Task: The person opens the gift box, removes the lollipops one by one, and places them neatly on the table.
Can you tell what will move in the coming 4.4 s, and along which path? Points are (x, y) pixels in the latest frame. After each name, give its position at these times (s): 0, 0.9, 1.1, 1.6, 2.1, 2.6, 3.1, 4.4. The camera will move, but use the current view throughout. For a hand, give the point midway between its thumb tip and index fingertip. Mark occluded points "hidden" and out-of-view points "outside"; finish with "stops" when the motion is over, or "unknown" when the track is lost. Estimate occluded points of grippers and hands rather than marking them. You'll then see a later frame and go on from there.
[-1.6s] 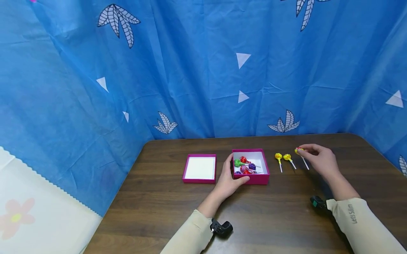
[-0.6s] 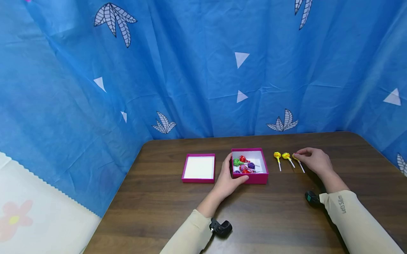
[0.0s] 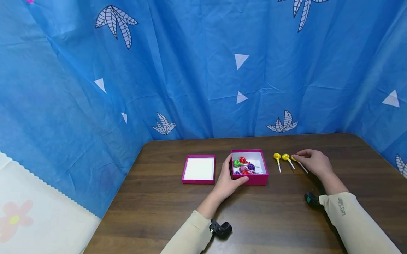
right hand: (299, 156) (301, 155) (300, 152) (274, 155) (251, 168) (245, 173) stops

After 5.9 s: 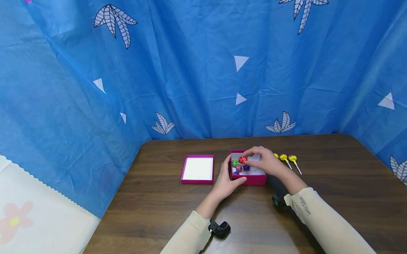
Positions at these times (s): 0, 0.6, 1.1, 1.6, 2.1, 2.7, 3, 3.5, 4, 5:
red lollipop: (244, 161) (254, 152) (275, 150) (295, 152) (304, 158) (303, 160) (302, 161) (302, 161) (302, 161) hidden
right hand: (245, 160) (254, 150) (275, 146) (298, 148) (305, 154) (305, 155) (305, 156) (306, 155) (308, 155) (286, 143)

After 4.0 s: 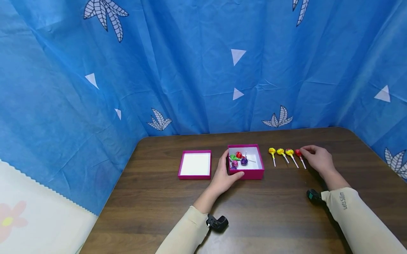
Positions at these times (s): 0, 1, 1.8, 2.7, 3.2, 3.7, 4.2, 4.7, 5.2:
purple lollipop: (244, 161) (244, 161) (244, 161) (244, 160) (244, 160) (244, 153) (260, 140) (279, 135) (301, 139)
right hand: (305, 149) (283, 138) (249, 151) (246, 152) (245, 152) (248, 144) (271, 137) (295, 140) (315, 145)

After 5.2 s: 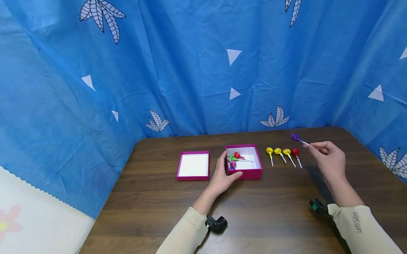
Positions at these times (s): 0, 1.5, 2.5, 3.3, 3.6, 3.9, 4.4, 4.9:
purple lollipop: (298, 139) (306, 154) stops
right hand: (312, 145) (320, 165) (315, 165) (314, 157) (295, 149) (272, 148) (246, 154) (240, 153)

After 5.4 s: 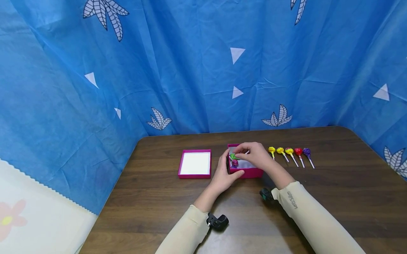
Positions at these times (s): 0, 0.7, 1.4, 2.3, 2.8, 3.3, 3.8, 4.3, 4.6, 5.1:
pink lollipop: (235, 163) (235, 163) (234, 163) (241, 153) (265, 149) (287, 150) (314, 156) (316, 166) (315, 170) (314, 171)
right hand: (235, 155) (230, 158) (230, 159) (246, 146) (279, 149) (303, 160) (323, 172) (325, 182) (325, 187) (324, 188)

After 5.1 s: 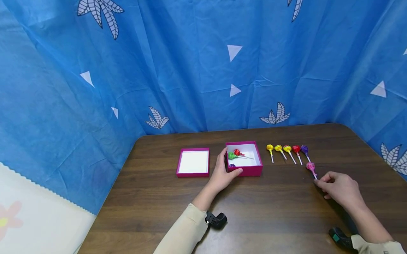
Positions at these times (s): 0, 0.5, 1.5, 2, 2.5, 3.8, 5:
right hand: (321, 186) (321, 183) (305, 164) (267, 154) (244, 153) (232, 168) (232, 169)

